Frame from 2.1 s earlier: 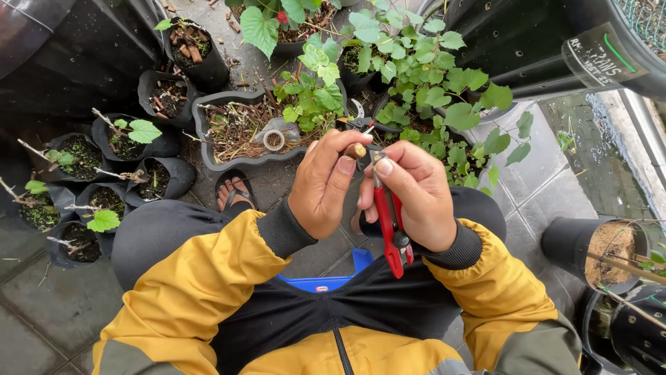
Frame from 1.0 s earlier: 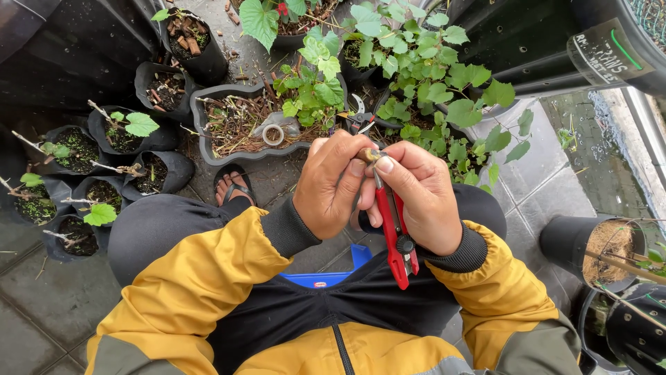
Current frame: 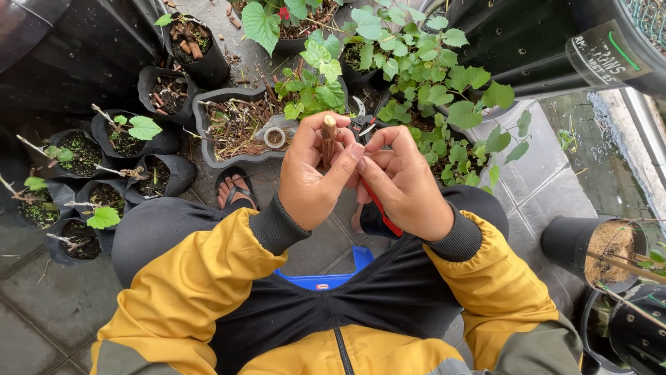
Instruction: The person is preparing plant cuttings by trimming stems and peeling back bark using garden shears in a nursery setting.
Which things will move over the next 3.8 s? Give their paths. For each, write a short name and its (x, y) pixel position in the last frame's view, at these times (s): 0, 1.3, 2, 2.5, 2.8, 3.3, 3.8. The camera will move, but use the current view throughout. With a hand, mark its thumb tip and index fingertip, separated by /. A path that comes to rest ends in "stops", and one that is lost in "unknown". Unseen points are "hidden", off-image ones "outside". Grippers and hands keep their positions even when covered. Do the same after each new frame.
red utility knife: (381, 208) (412, 188) (398, 220) (398, 225) stops
brown woody stem cutting: (329, 142) (350, 145) (359, 157) (359, 160) (362, 162) stops
left hand: (357, 147)/(349, 123) (348, 152)/(372, 134) (352, 161)/(378, 148) (354, 164)/(378, 153) (356, 165)/(379, 156) (361, 164)/(382, 156) (362, 163)/(387, 152)
right hand: (362, 163)/(364, 152) (434, 148)/(414, 156) (387, 166)/(374, 187) (392, 166)/(382, 184) (386, 168)/(378, 187) (379, 169)/(372, 188) (380, 166)/(372, 186)

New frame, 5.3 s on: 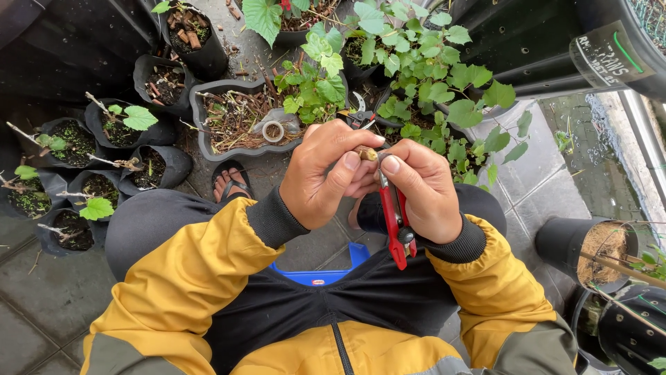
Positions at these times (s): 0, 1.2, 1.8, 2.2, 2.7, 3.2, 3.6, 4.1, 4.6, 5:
right hand: (395, 159)/(387, 174) (390, 164)/(381, 181) (385, 160)/(375, 178) (377, 164)/(370, 183) (391, 161)/(380, 176) (390, 162)/(378, 176) (384, 164)/(374, 181) (389, 164)/(378, 182) (388, 161)/(374, 177) (383, 160)/(373, 177)

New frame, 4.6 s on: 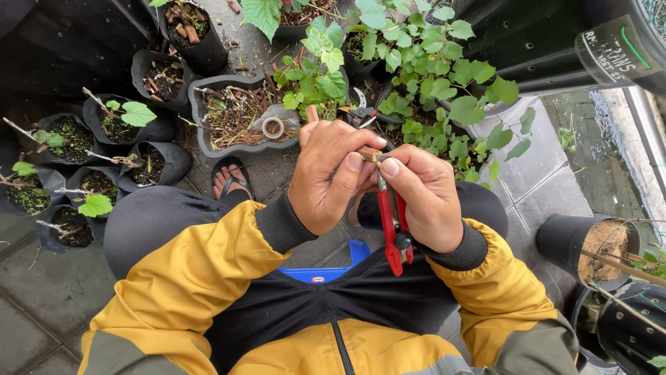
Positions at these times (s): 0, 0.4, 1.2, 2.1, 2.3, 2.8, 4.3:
red utility knife: (392, 220) (390, 218) (389, 191) (385, 175) (379, 173) (394, 169) (398, 211)
brown woody stem cutting: (359, 151) (361, 153) (335, 124) (302, 128) (314, 142) (364, 152) (367, 163)
left hand: (354, 157)/(385, 142) (357, 159)/(385, 145) (322, 117)/(356, 109) (271, 76)/(298, 72) (289, 86)/(317, 87) (356, 153)/(382, 134) (362, 162)/(382, 150)
right hand: (389, 160)/(375, 175) (385, 159)/(375, 176) (389, 136)/(375, 155) (357, 163)/(359, 131) (351, 165)/(358, 143) (361, 160)/(369, 144) (390, 165)/(374, 180)

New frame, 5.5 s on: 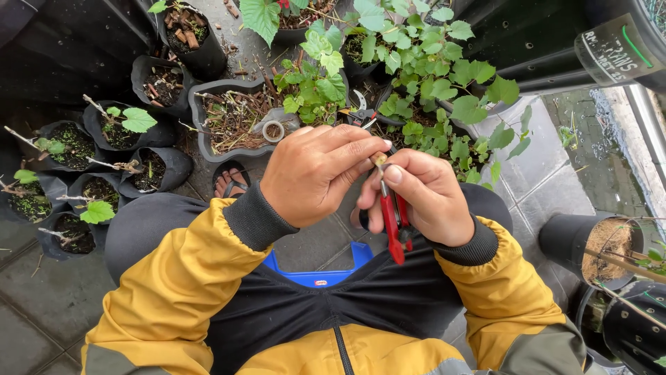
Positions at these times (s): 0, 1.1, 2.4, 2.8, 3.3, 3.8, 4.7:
left hand: (370, 159)/(387, 141) (365, 161)/(384, 156) (370, 159)/(386, 149) (370, 158)/(388, 148) (375, 164)/(388, 147) (363, 154)/(381, 141) (368, 157)/(388, 153)
right hand: (389, 175)/(373, 190) (396, 166)/(383, 180) (396, 162)/(384, 174) (390, 167)/(376, 179) (390, 165)/(374, 178) (395, 164)/(380, 179) (393, 171)/(377, 186)

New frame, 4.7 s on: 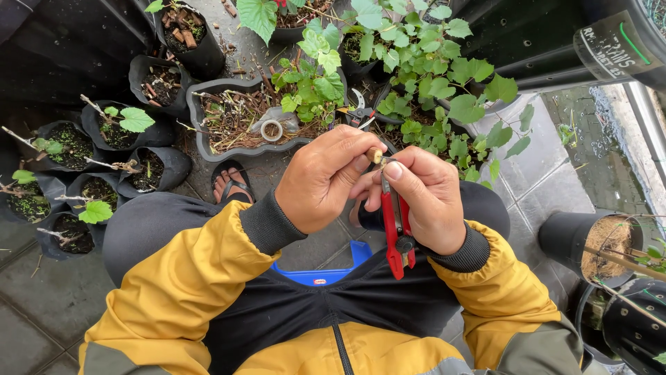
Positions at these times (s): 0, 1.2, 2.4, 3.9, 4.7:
red utility knife: (395, 223) (395, 222) (397, 204) (404, 223) (402, 226)
brown woody stem cutting: (371, 155) (370, 154) (364, 143) (358, 154) (364, 168)
left hand: (363, 154)/(383, 149) (363, 157)/(378, 145) (363, 146)/(366, 139) (349, 160)/(378, 144) (355, 169)/(381, 165)
right hand: (388, 168)/(373, 182) (389, 166)/(372, 185) (406, 151)/(387, 164) (395, 168)/(382, 189) (385, 175)/(376, 196)

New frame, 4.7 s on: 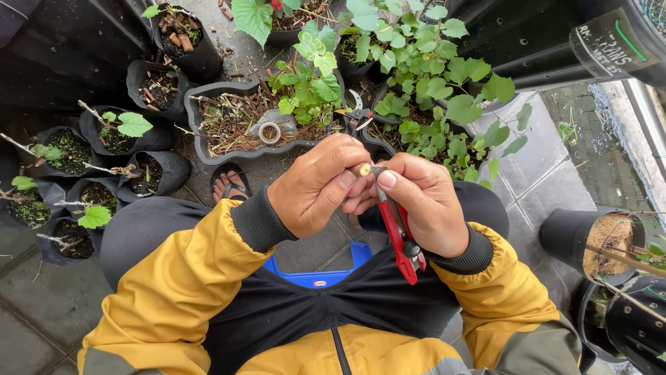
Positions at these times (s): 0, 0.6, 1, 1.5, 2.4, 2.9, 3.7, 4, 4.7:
left hand: (348, 172)/(374, 167) (355, 172)/(383, 164) (360, 173)/(386, 163) (356, 166)/(385, 157) (348, 168)/(374, 164) (356, 171)/(382, 161) (353, 167)/(375, 156) (356, 169)/(378, 158) (363, 168)/(375, 151)
right hand: (379, 177)/(371, 198) (383, 175)/(373, 195) (383, 173)/(370, 191) (386, 167)/(371, 183) (383, 173)/(373, 192) (379, 174)/(368, 196) (388, 172)/(377, 191) (385, 174)/(376, 195) (393, 168)/(382, 188)

